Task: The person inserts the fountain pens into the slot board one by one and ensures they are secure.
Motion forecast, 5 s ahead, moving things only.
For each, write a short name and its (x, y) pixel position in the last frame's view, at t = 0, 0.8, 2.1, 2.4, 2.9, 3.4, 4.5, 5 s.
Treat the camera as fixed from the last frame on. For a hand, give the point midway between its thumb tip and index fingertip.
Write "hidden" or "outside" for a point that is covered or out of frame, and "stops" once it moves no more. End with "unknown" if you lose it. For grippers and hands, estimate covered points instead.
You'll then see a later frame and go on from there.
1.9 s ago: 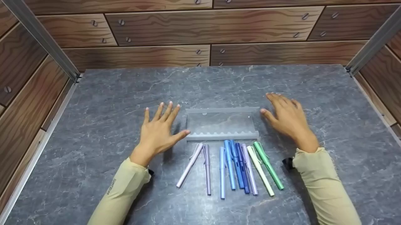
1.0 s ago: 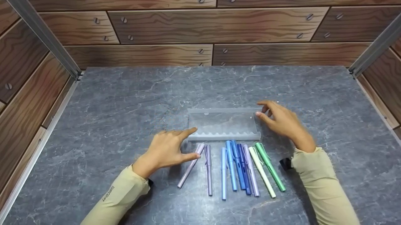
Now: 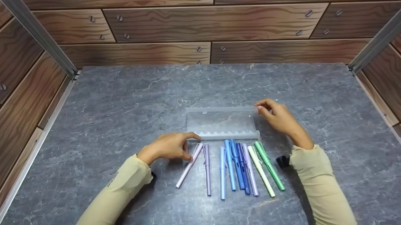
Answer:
pale lilac fountain pen: (189, 166) (189, 165) (191, 157) (191, 152) (190, 138) (188, 120) (191, 114) (191, 115)
left hand: (203, 152) (201, 154) (203, 145) (201, 141) (197, 126) (193, 110) (196, 107) (197, 109)

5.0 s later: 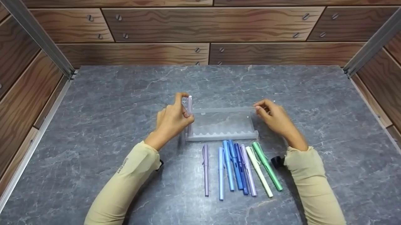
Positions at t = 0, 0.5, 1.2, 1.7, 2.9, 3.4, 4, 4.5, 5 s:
dusky purple fountain pen: (206, 170) (206, 170) (206, 170) (206, 170) (206, 170) (202, 168) (204, 166) (205, 158) (203, 145)
left hand: (195, 109) (197, 108) (210, 137) (211, 153) (211, 157) (210, 156) (213, 153) (213, 145) (209, 134)

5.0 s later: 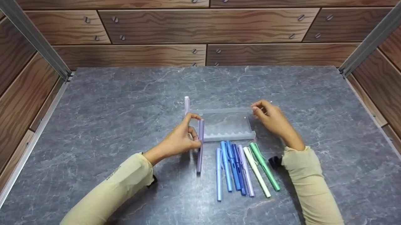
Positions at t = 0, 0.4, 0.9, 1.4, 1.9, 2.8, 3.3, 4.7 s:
dusky purple fountain pen: (200, 146) (199, 135) (196, 125) (194, 116) stops
left hand: (207, 135) (204, 124) (201, 116) (198, 110) (199, 109) (202, 112) (201, 111) (229, 147)

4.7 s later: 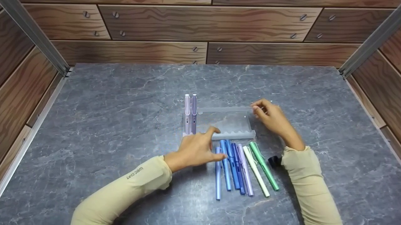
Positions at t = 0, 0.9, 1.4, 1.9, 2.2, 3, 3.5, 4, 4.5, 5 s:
light blue fountain pen: (218, 173) (218, 173) (217, 173) (215, 164) (211, 152) (204, 127) (202, 119) stops
left hand: (228, 146) (227, 158) (225, 160) (226, 150) (223, 139) (213, 118) (210, 112) (211, 109) (211, 111) (212, 112)

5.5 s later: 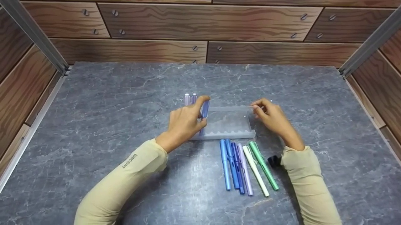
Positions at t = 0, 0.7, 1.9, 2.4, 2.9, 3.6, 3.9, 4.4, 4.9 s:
medium blue fountain pen: (226, 164) (226, 164) (226, 164) (226, 164) (225, 165) (222, 167) (221, 168) (218, 168) (216, 163)
left hand: (213, 112) (211, 109) (234, 146) (233, 152) (232, 153) (229, 155) (226, 157) (227, 156) (228, 150)

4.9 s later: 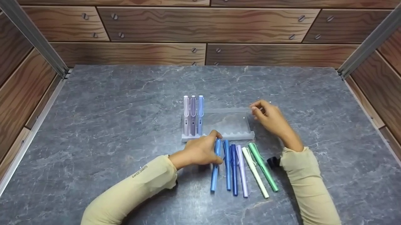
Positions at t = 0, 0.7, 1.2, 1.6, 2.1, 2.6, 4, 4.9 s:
medium blue fountain pen: (216, 165) (216, 150) (214, 140) (212, 134) (210, 125) (208, 117) stops
left hand: (227, 152) (227, 137) (224, 127) (221, 123) (218, 115) (217, 109) (216, 111) (218, 113)

